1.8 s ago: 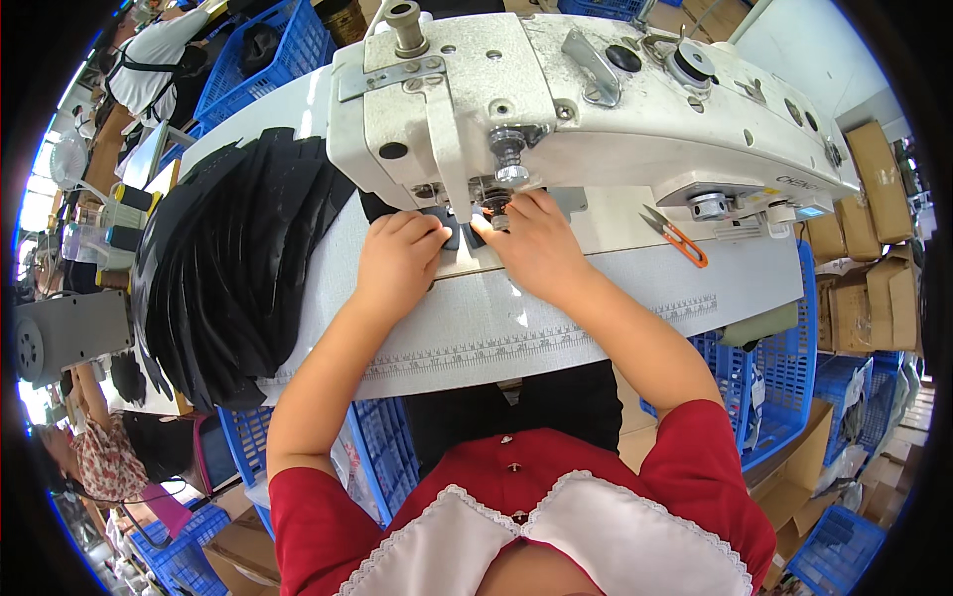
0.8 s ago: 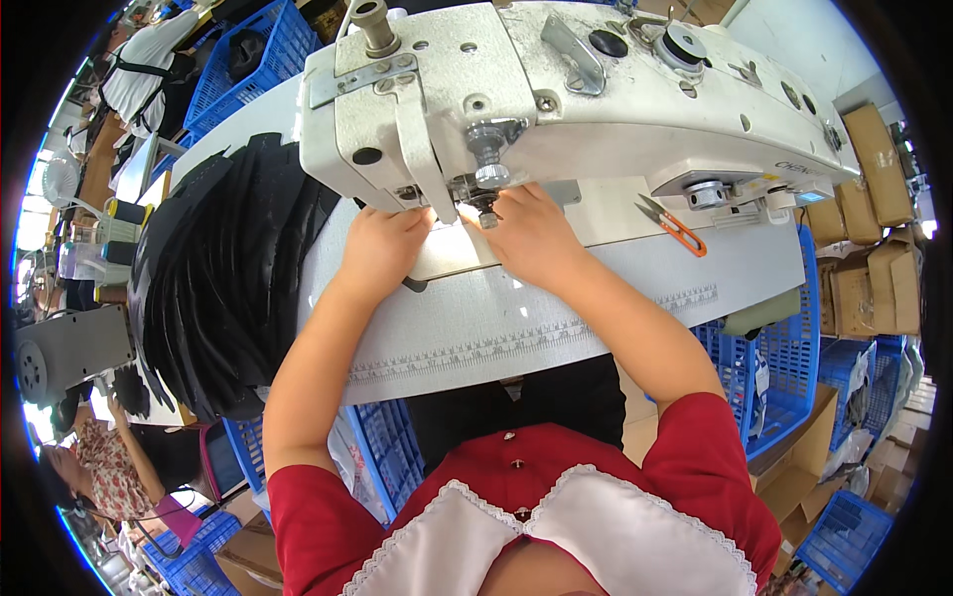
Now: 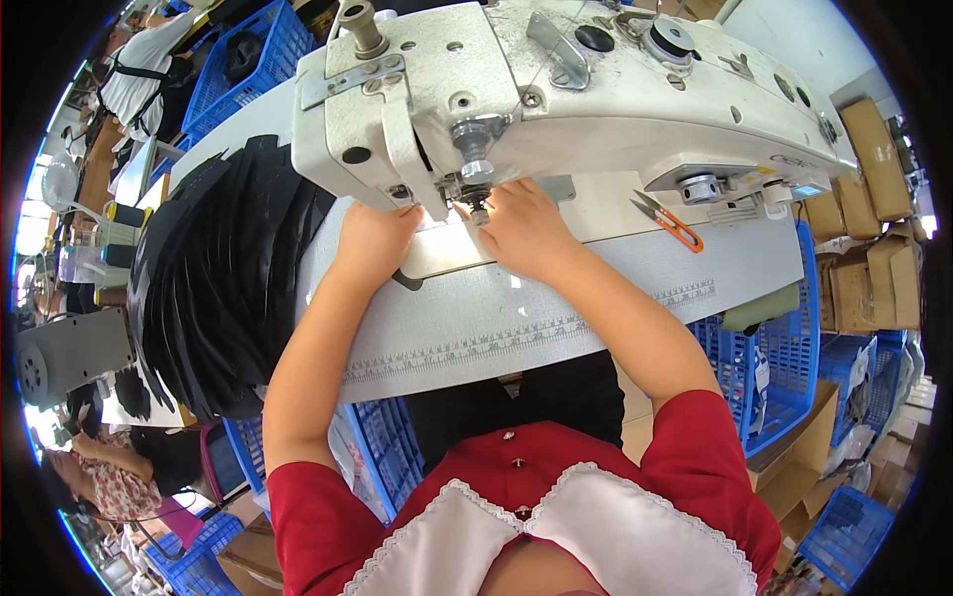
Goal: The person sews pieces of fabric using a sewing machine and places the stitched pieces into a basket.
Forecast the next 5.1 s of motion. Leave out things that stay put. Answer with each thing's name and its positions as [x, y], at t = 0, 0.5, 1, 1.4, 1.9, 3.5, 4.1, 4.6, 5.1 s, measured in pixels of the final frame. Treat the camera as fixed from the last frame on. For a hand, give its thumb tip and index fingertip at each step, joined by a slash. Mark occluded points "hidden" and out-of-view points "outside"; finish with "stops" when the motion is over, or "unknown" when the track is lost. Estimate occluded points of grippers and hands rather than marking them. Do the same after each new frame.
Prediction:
black fabric shoe upper: [408, 201] [402, 204] [320, 51] [291, 216] [297, 434] hidden hidden hidden hidden
black fabric shoe upper: hidden hidden hidden hidden hidden [149, 103] [287, 145] [419, 201] [422, 217]
left hand: [415, 215]/[412, 211] [414, 217]/[411, 213] [413, 214]/[410, 212] [406, 330]/[395, 298] [327, 403]/[326, 400] [126, 165]/[117, 166] [398, 153]/[400, 136] [411, 181]/[403, 169] [419, 224]/[395, 227]
right hand: [484, 225]/[483, 219] [486, 226]/[470, 213] [484, 224]/[481, 211] [504, 216]/[477, 192] [527, 203]/[498, 179] [490, 214]/[494, 207] [485, 214]/[489, 191] [489, 210]/[507, 209] [487, 232]/[480, 221]

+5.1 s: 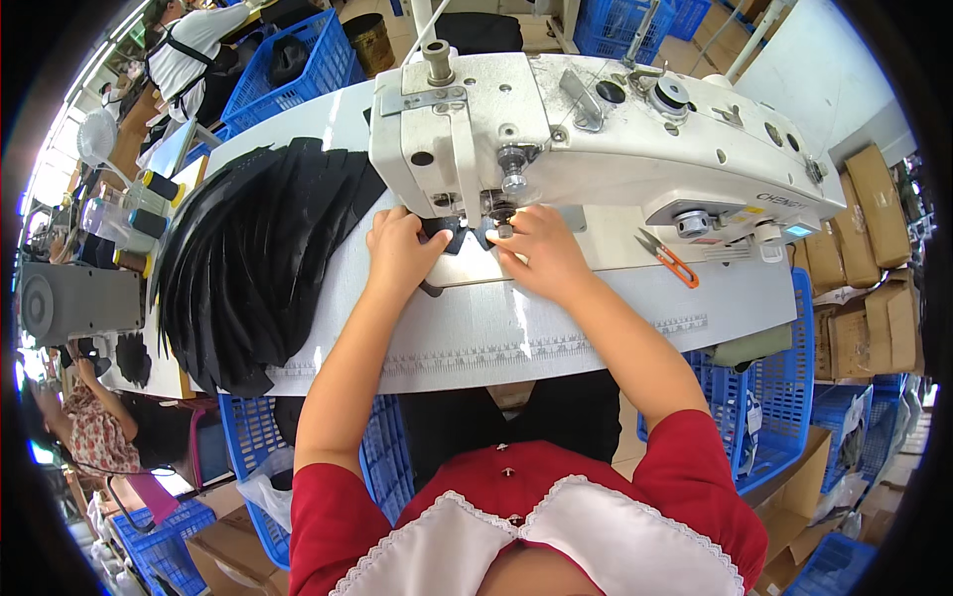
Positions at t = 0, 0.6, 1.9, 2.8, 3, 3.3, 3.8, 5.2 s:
black fabric shoe upper: [448, 234] [448, 233] [437, 221] [444, 96] [446, 71] [450, 37] [393, 209] [433, 233]
left hand: [444, 241]/[422, 241] [447, 235]/[435, 228] [442, 217]/[437, 202] [433, 207]/[427, 190] [421, 169]/[420, 146] [404, 47]/[406, 43] [380, 174]/[369, 142] [440, 280]/[452, 258]
right hand: [505, 254]/[500, 244] [504, 253]/[505, 247] [491, 246]/[495, 241] [498, 247]/[494, 232] [505, 246]/[504, 230] [522, 216]/[532, 184] [522, 183]/[521, 162] [510, 268]/[509, 261]

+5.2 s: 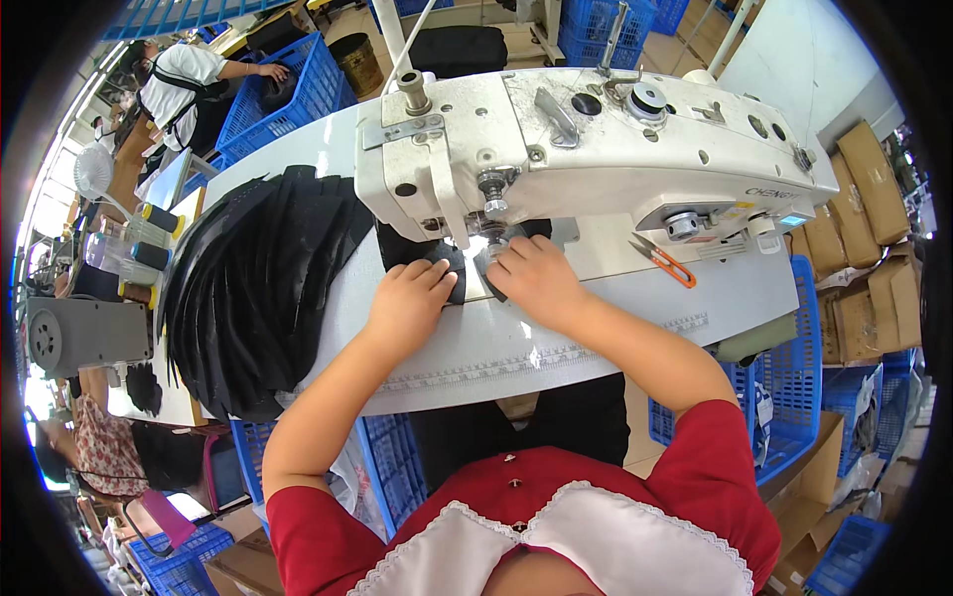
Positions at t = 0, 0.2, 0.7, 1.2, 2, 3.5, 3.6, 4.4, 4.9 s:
black fabric shoe upper: [429, 253] [428, 252] [432, 253] [453, 264] [455, 268] [438, 239] stops
left hand: [439, 299]/[450, 276] [437, 299]/[453, 275] [441, 299]/[453, 276] [440, 290]/[454, 266] [441, 286]/[454, 264] [443, 254]/[440, 251] stops
right hand: [507, 282]/[506, 276] [502, 286]/[499, 277] [498, 286]/[489, 268] [499, 275]/[488, 256] [499, 273]/[500, 272] [506, 270]/[499, 267] [506, 269]/[501, 266] [496, 259]/[473, 240] [493, 257]/[470, 239]

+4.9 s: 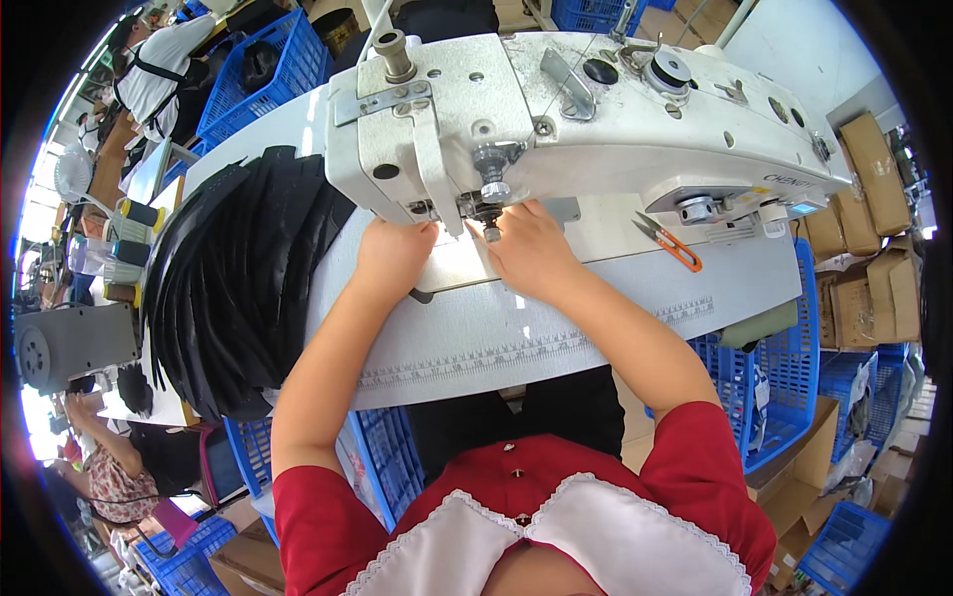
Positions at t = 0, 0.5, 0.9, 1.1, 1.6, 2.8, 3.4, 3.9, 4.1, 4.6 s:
black fabric shoe upper: [420, 221] [365, 54] [345, 116] [331, 195] [303, 460] hidden hidden hidden hidden hidden
black fabric shoe upper: hidden hidden hidden hidden hidden [145, 298] [333, 94] [405, 187] [433, 224] [431, 234]
left hand: [425, 234]/[420, 233] [425, 234]/[422, 235] [431, 235]/[429, 234] [420, 294]/[409, 273] [284, 443]/[274, 434] [132, 296]/[124, 302] [320, 123]/[321, 113] [400, 177]/[397, 161] [425, 202]/[416, 185] [431, 241]/[406, 245]
right hand: [486, 238]/[461, 219] [495, 246]/[494, 243] [501, 240]/[503, 235] [508, 238]/[482, 214] [505, 234]/[475, 207] [497, 245]/[482, 223] [492, 238]/[496, 228] [486, 237]/[497, 230] [499, 240]/[509, 232] [496, 254]/[496, 246]

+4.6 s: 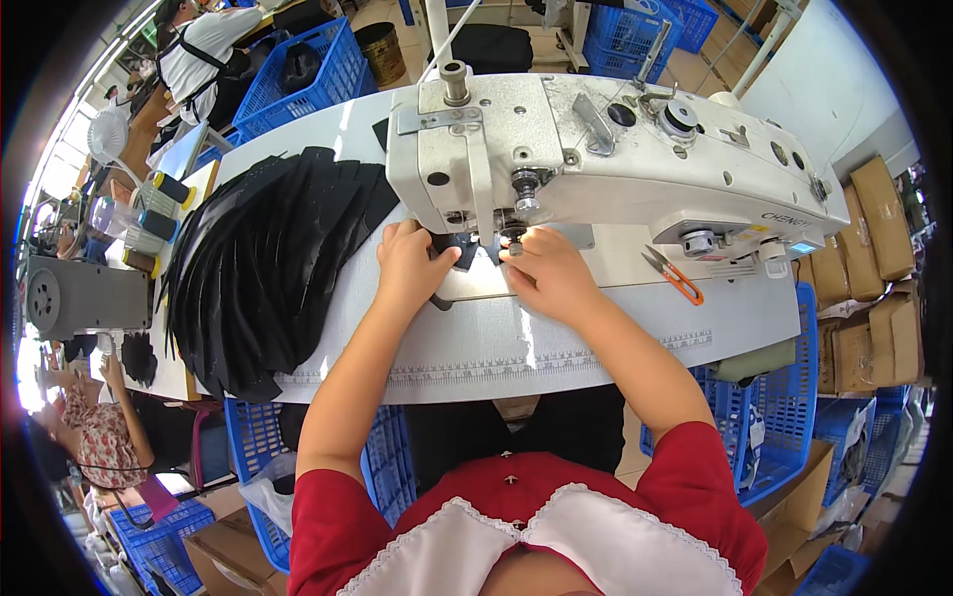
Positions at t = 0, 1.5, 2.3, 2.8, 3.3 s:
black fabric shoe upper: [456, 247] [447, 243] [447, 237] [444, 235] [485, 66]
left hand: [454, 255]/[430, 255] [456, 244]/[449, 231] [450, 232]/[445, 217] [447, 234]/[443, 219] [397, 133]/[394, 114]
right hand: [514, 271]/[515, 265] [508, 271]/[511, 265] [506, 270]/[506, 250] [501, 269]/[506, 254] [498, 263]/[511, 239]

